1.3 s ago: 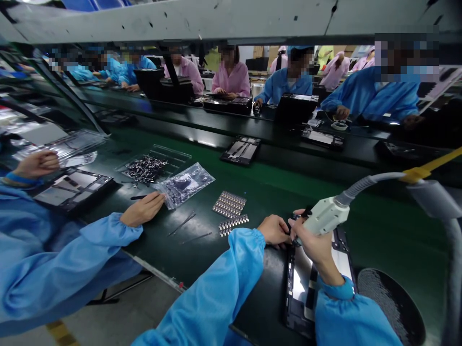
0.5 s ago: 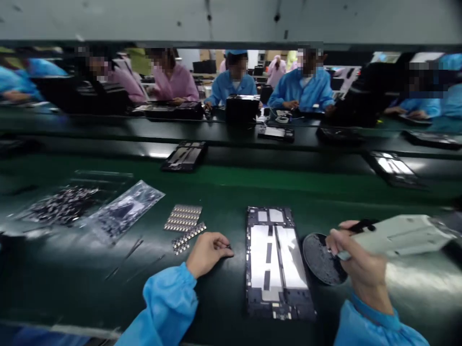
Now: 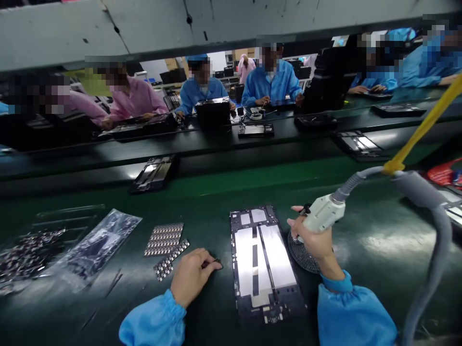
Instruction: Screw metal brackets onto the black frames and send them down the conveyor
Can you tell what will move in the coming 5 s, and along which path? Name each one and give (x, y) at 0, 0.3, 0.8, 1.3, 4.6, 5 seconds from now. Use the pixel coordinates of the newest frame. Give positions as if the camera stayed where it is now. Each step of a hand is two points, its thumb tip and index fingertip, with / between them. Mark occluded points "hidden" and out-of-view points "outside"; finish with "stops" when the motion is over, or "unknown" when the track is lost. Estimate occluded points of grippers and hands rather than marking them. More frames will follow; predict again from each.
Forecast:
white electric screwdriver: (322, 214) (317, 214) (337, 219) (245, 203) hidden (312, 228)
black frame with silver panels: (359, 145) (359, 145) (359, 145) (359, 145) (306, 150) (261, 201)
left hand: (218, 262)/(214, 268) (219, 260)/(213, 264) (215, 263)/(213, 267) (215, 271)/(218, 271) (288, 161)/(292, 156) (227, 243)/(250, 218)
right hand: (290, 217)/(295, 209) (288, 218)/(293, 212) (287, 219)/(295, 211) (221, 218)/(226, 209) unknown

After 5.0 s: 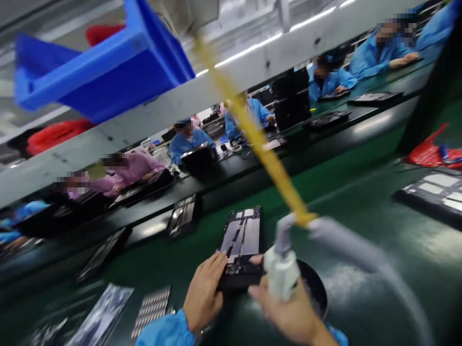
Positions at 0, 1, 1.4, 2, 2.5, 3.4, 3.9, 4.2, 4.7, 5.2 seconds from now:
white electric screwdriver: (282, 271) (313, 255) (308, 251) (255, 263) (210, 274) (212, 276) (212, 275) (210, 277) (213, 273) (213, 274)
black frame with silver panels: (240, 242) (251, 324) (255, 323) stops
small metal bracket: hidden (195, 333) (195, 333) (221, 316) (226, 299) (222, 305) (222, 310) stops
left hand: (208, 306)/(228, 267) outside outside (222, 316)/(224, 317) (225, 303)/(227, 301) (225, 303)/(223, 306) (227, 319)/(226, 304) (226, 313)/(228, 310) (222, 312)/(228, 305) (223, 314)/(227, 310)
right hand: (252, 284)/(255, 260) (280, 262)/(288, 252) (280, 262)/(286, 255) unknown

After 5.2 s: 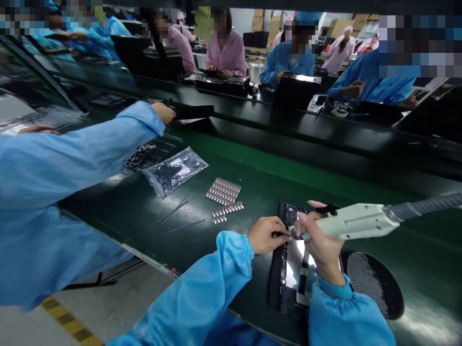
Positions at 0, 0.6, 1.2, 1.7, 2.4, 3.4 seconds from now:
white electric screwdriver: (354, 222) (340, 216) (329, 212) (310, 215) (460, 270) (384, 228)
black frame with silver panels: (302, 261) (302, 261) (302, 261) (302, 261) (295, 262) (284, 152)
left hand: (291, 239)/(293, 239) (283, 225)/(280, 224) (285, 231)/(281, 226) (276, 228)/(278, 226) (286, 227)/(277, 217) (289, 226)/(275, 222)
right hand: (300, 214)/(311, 203) (293, 212)/(303, 203) (287, 211)/(295, 204) (282, 214)/(286, 212) (390, 243)/(403, 239) (325, 221)/(333, 216)

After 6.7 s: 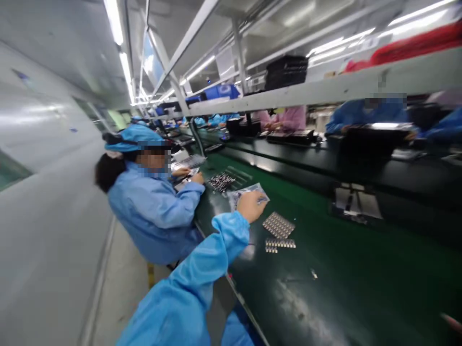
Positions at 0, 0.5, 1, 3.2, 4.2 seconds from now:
thin metal tweezers: (263, 202) (238, 231) (240, 222) (305, 278) (305, 278)
left hand: (264, 207)/(263, 201) (239, 237)/(241, 229) (235, 228)/(239, 228) (291, 264)/(293, 258) outside

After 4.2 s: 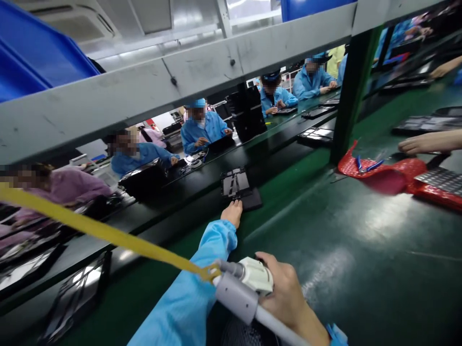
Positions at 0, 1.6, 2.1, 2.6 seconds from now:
white electric screwdriver: (254, 276) (285, 260) (277, 337) (263, 327)
black frame with silver panels: (236, 185) outside hidden outside
left hand: (233, 215)/(241, 202) outside outside outside
right hand: (261, 284)/(254, 257) (255, 276)/(271, 260) outside/(245, 324) (226, 342)/(233, 330)

